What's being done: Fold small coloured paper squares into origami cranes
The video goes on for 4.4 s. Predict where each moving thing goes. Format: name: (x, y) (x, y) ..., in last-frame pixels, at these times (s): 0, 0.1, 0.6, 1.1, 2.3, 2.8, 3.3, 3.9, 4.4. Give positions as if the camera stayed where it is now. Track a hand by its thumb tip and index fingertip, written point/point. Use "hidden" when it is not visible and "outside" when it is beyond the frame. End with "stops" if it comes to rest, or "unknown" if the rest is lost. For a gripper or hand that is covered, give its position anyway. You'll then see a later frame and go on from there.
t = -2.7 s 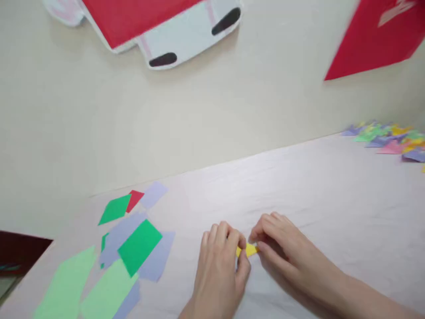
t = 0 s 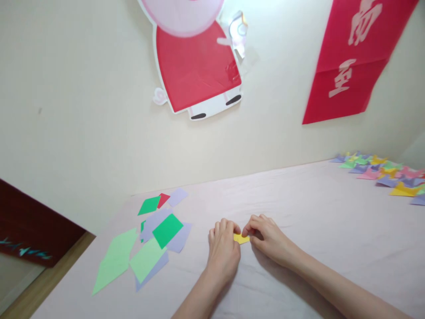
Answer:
folded yellow origami paper: (240, 238) (240, 239) (240, 235) (241, 228) (247, 235) (244, 238) (244, 239) (249, 241) (250, 238)
left hand: (229, 245)/(239, 236) (228, 248)/(239, 231) (235, 231)/(238, 236) (241, 227)/(241, 227) (243, 234)/(243, 239) (238, 237)/(242, 228) (234, 246)/(246, 241) (242, 235)/(245, 240) (247, 231)/(246, 236)
right hand: (258, 237)/(245, 238) (258, 238)/(245, 238) (246, 234)/(245, 239) (242, 231)/(244, 236) (245, 232)/(248, 236) (249, 232)/(253, 240) (253, 238)/(249, 244) (259, 235)/(252, 239) (252, 229)/(251, 234)

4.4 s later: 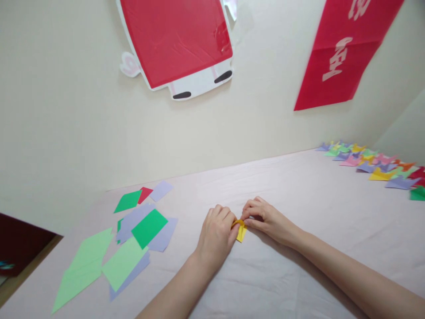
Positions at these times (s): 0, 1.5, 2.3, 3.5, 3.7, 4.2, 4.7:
folded yellow origami paper: (240, 230) (236, 228) (238, 218) (233, 217) (233, 216) (233, 219) (229, 214)
left hand: (237, 223)/(236, 228) (233, 211)/(235, 217) (243, 219)/(242, 213) (234, 209)/(234, 217) (234, 208)/(235, 215) (234, 210)/(236, 218) (228, 206)/(230, 213)
right hand: (242, 220)/(242, 226) (238, 221)/(240, 221) (240, 213)/(233, 217) (237, 205)/(241, 213) (237, 203)/(243, 211) (232, 211)/(238, 215) (244, 195)/(248, 205)

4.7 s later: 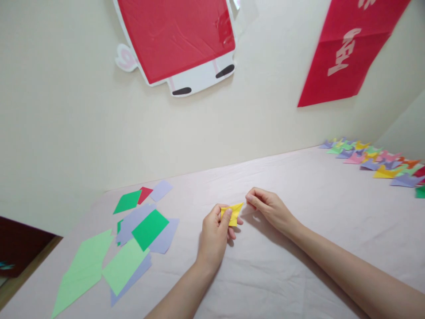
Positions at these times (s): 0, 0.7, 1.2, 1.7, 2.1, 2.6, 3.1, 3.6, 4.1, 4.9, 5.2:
folded yellow origami paper: (232, 214) (236, 215) (238, 217) (237, 216) (237, 214) (235, 223) (233, 226) (233, 224) (239, 226) (234, 226) (235, 225)
left hand: (231, 206)/(233, 213) (243, 214)/(246, 217) (241, 208)/(243, 219) (244, 214)/(245, 219) (240, 214)/(240, 218) (232, 228)/(237, 225) (230, 237)/(236, 234) (230, 230)/(236, 235) (234, 221)/(237, 225) (230, 213)/(234, 221) (232, 218)/(236, 221)
right hand: (247, 195)/(252, 205) (238, 203)/(245, 213) (239, 206)/(246, 215) (240, 206)/(248, 216) (247, 195)/(259, 206) (243, 218)/(238, 220) (238, 232)/(238, 232) (240, 224)/(239, 230) (242, 217)/(240, 223) (236, 218)/(239, 220) (236, 217)/(239, 220)

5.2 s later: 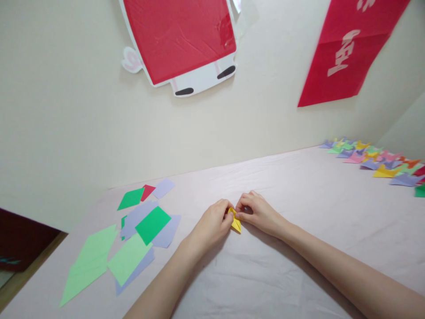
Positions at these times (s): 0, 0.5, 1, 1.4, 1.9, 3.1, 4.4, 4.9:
folded yellow origami paper: (235, 222) (235, 223) (233, 202) (235, 202) (236, 202) (235, 203) (237, 208) (239, 209)
left hand: (233, 214)/(236, 218) (234, 208)/(233, 217) (241, 204)/(236, 198) (238, 210)/(225, 191) (242, 205)/(246, 203) (241, 208)/(246, 206) (237, 204)/(240, 215) (235, 203)/(240, 217)
right hand: (236, 214)/(239, 216) (236, 213)/(238, 217) (239, 200)/(243, 205) (239, 204)/(241, 208) (241, 202)/(241, 207) (240, 205)/(242, 210) (241, 203)/(243, 208) (242, 198)/(250, 211)

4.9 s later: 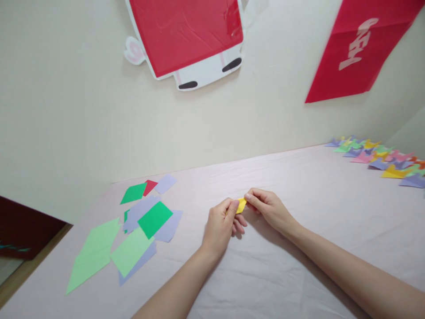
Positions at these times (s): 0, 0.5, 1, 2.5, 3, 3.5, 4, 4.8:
left hand: (238, 200)/(242, 214) (238, 201)/(241, 216) (253, 237)/(245, 213) (261, 237)/(248, 211) (247, 221)/(245, 203) (244, 211)/(249, 200) (242, 212)/(247, 201) (240, 211)/(243, 216)
right hand: (245, 195)/(253, 209) (247, 193)/(245, 198) (244, 202)/(247, 205) (256, 199)/(245, 188) (252, 207)/(249, 212) (252, 207)/(250, 209) (253, 206)/(250, 207) (248, 206)/(248, 210)

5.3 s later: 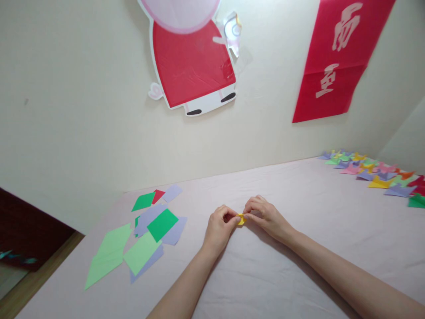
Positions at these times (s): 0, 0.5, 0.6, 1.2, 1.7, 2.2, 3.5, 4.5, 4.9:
folded yellow origami paper: (241, 220) (242, 221) (242, 221) (241, 221) (242, 220) (238, 210) stops
left hand: (238, 218)/(238, 221) (242, 218)/(241, 220) (241, 218)/(241, 221) (239, 218)/(240, 222) (241, 217)/(242, 220) (233, 209)/(234, 213) (242, 212)/(241, 216) stops

